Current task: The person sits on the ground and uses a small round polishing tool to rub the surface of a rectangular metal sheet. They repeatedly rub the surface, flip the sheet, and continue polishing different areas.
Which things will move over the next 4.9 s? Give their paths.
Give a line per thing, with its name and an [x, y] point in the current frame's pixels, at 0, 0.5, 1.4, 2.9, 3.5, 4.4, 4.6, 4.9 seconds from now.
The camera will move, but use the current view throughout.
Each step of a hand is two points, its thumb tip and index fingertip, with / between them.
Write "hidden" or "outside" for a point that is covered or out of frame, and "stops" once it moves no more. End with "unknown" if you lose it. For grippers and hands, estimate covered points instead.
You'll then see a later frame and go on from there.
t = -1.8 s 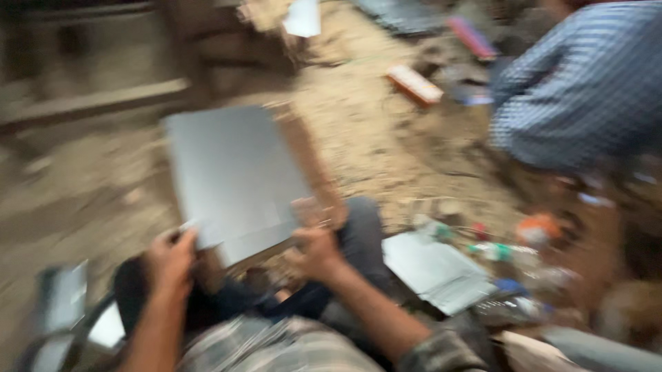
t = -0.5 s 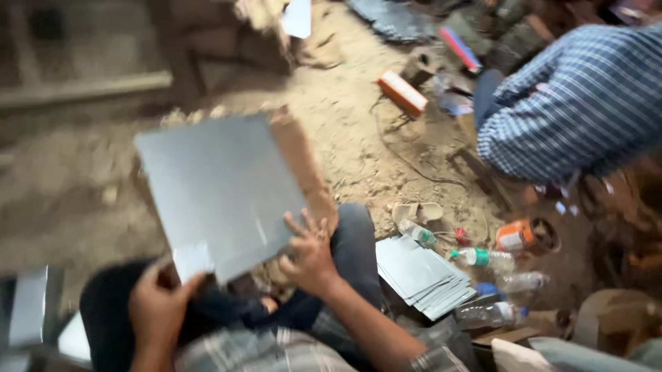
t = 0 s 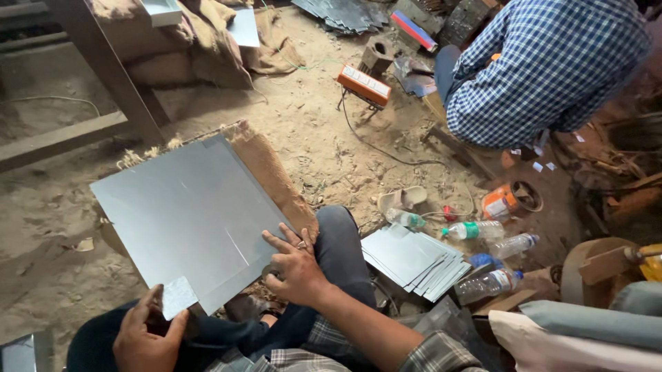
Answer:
large grey rectangular metal sheet: [186, 221] [199, 226] [211, 221] [208, 221] [192, 225] [187, 219] stops
small shiny square metal piece: [178, 297] [184, 301] [198, 293] [194, 295] [181, 300] [171, 298] stops
small round polishing disc: [274, 273] [465, 187] [573, 166] [515, 165] [271, 273] stops
left hand: [181, 312]/[151, 286] [188, 307]/[167, 280] [198, 307]/[176, 287] [200, 308]/[174, 286] [191, 319]/[147, 303] [178, 313]/[138, 297] [182, 311]/[147, 286] [183, 311]/[159, 285]
right hand: [267, 277]/[276, 275] [469, 176]/[467, 169] [595, 150]/[581, 135] [509, 154]/[561, 136] [266, 272]/[280, 271] [266, 271]/[275, 268] stops

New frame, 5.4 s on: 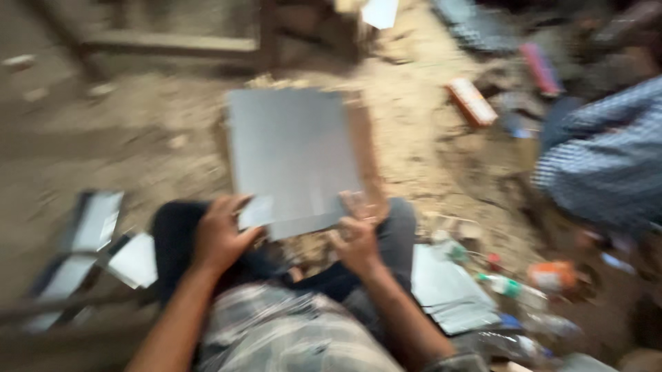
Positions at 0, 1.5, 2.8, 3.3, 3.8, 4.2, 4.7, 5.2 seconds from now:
large grey rectangular metal sheet: [292, 155] [294, 153] [286, 148] [289, 146] [287, 146] [288, 144] [288, 148] [278, 152]
small round polishing disc: [339, 234] [347, 233] [342, 222] [341, 224] [420, 193] [533, 176] [549, 215] [617, 211]
left hand: [260, 227]/[249, 196] [271, 227]/[247, 190] [254, 224]/[239, 195] [254, 223]/[239, 194] [255, 219]/[240, 190] [257, 215]/[242, 187] [258, 221]/[244, 189] [243, 227]/[229, 194]
right hand: [331, 232]/[339, 232] [343, 236]/[352, 235] [335, 224]/[343, 226] [336, 224]/[342, 223] [417, 187]/[421, 189] [550, 165]/[550, 179] [564, 208]/[565, 210] [578, 186]/[574, 190]

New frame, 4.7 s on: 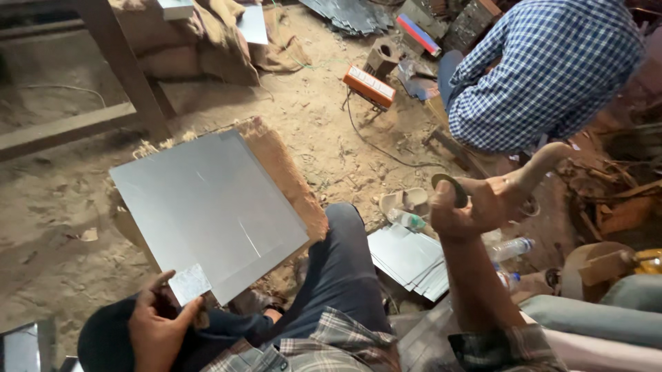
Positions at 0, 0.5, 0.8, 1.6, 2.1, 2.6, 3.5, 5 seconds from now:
small shiny square metal piece: [189, 284] [178, 294] [190, 290] [182, 284] stops
small round polishing disc: [449, 191] [495, 170] [421, 201] [290, 257] stops
left hand: [199, 297]/[173, 271] [185, 311]/[156, 284] [201, 303]/[172, 278] [197, 298]/[164, 272] [196, 297]/[164, 274] [196, 297]/[164, 274] [198, 297]/[158, 272] [193, 297]/[165, 286]
right hand: [456, 182]/[460, 181] [459, 159]/[459, 162] [337, 186]/[340, 191] [285, 255]/[295, 254] [281, 256]/[293, 256] stops

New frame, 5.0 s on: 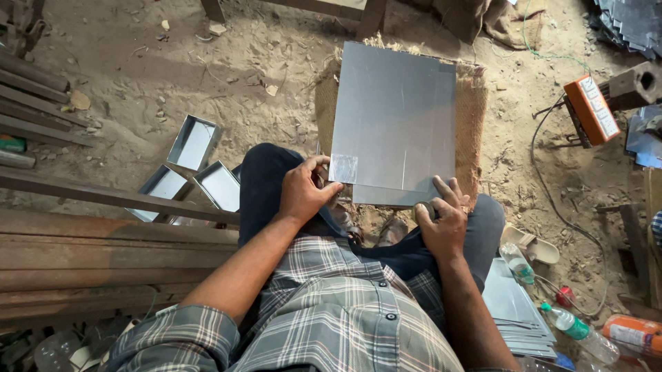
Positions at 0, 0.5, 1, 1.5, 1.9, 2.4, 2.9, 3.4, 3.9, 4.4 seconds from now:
large grey rectangular metal sheet: [394, 118] [396, 119] [389, 122] [386, 121] [385, 120] [386, 116] [381, 120] [383, 121] [380, 125] [399, 123]
small round polishing disc: [425, 212] [430, 213] outside [421, 201] [387, 218] [385, 222] outside outside [398, 258] [387, 174]
left hand: [341, 186]/[328, 162] [346, 165]/[327, 162] [348, 166]/[326, 163] [346, 167]/[324, 168] [342, 166]/[325, 172] [341, 161]/[330, 166] [332, 161]/[325, 168] [343, 170]/[330, 170] [343, 168]/[323, 170] [354, 169]/[336, 172]
right hand: [420, 206]/[426, 212] [425, 209]/[432, 215] outside [416, 196]/[414, 195] [376, 219]/[381, 209] [375, 223]/[379, 215] outside outside [392, 260]/[398, 241] [381, 181]/[394, 162]

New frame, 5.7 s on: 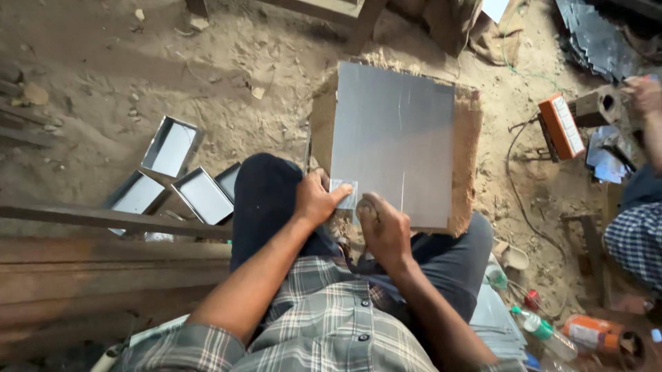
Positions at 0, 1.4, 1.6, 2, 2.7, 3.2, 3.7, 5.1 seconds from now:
large grey rectangular metal sheet: [393, 143] [398, 145] [394, 141] [392, 140] [391, 142] [394, 144] [406, 156] [391, 154]
small shiny square metal piece: [343, 194] [346, 193] [343, 191] [343, 190] [345, 197] [345, 202] [356, 202] [334, 203]
small round polishing disc: [366, 208] [375, 184] [369, 194] [369, 218] [335, 179] [329, 181] [414, 210] [417, 196]
left hand: [352, 187]/[331, 189] [350, 187]/[329, 191] [351, 185]/[329, 190] [351, 184]/[329, 189] [355, 190]/[334, 189] [353, 192]/[338, 188] [362, 195]/[352, 190] [337, 200]/[329, 197]
right hand: [365, 198]/[367, 185] [368, 189]/[370, 179] [365, 192]/[365, 182] [367, 212]/[368, 201] [337, 176]/[336, 170] [332, 177]/[329, 170] [402, 208]/[401, 203] [411, 194]/[404, 189]

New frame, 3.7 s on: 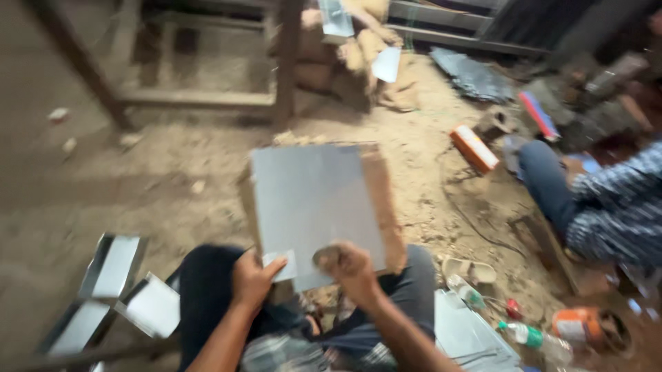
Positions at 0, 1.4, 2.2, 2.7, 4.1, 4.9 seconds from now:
large grey rectangular metal sheet: [316, 210] [305, 210] [298, 198] [301, 206] [288, 218] [290, 217]
small shiny square metal piece: [279, 265] [261, 272] [265, 264] [264, 273] [241, 275] [243, 274]
small round polishing disc: [328, 258] [327, 245] [263, 240] [238, 254] [502, 258] [518, 267]
left hand: [283, 257]/[274, 254] [263, 268]/[256, 267] [268, 260]/[261, 259] [269, 266]/[263, 259] [249, 271]/[247, 274] [249, 268]/[254, 269]
right hand: [316, 260]/[315, 255] [321, 245]/[314, 242] [254, 244]/[250, 236] [247, 254]/[239, 247] [502, 257]/[505, 252] [536, 264]/[528, 263]

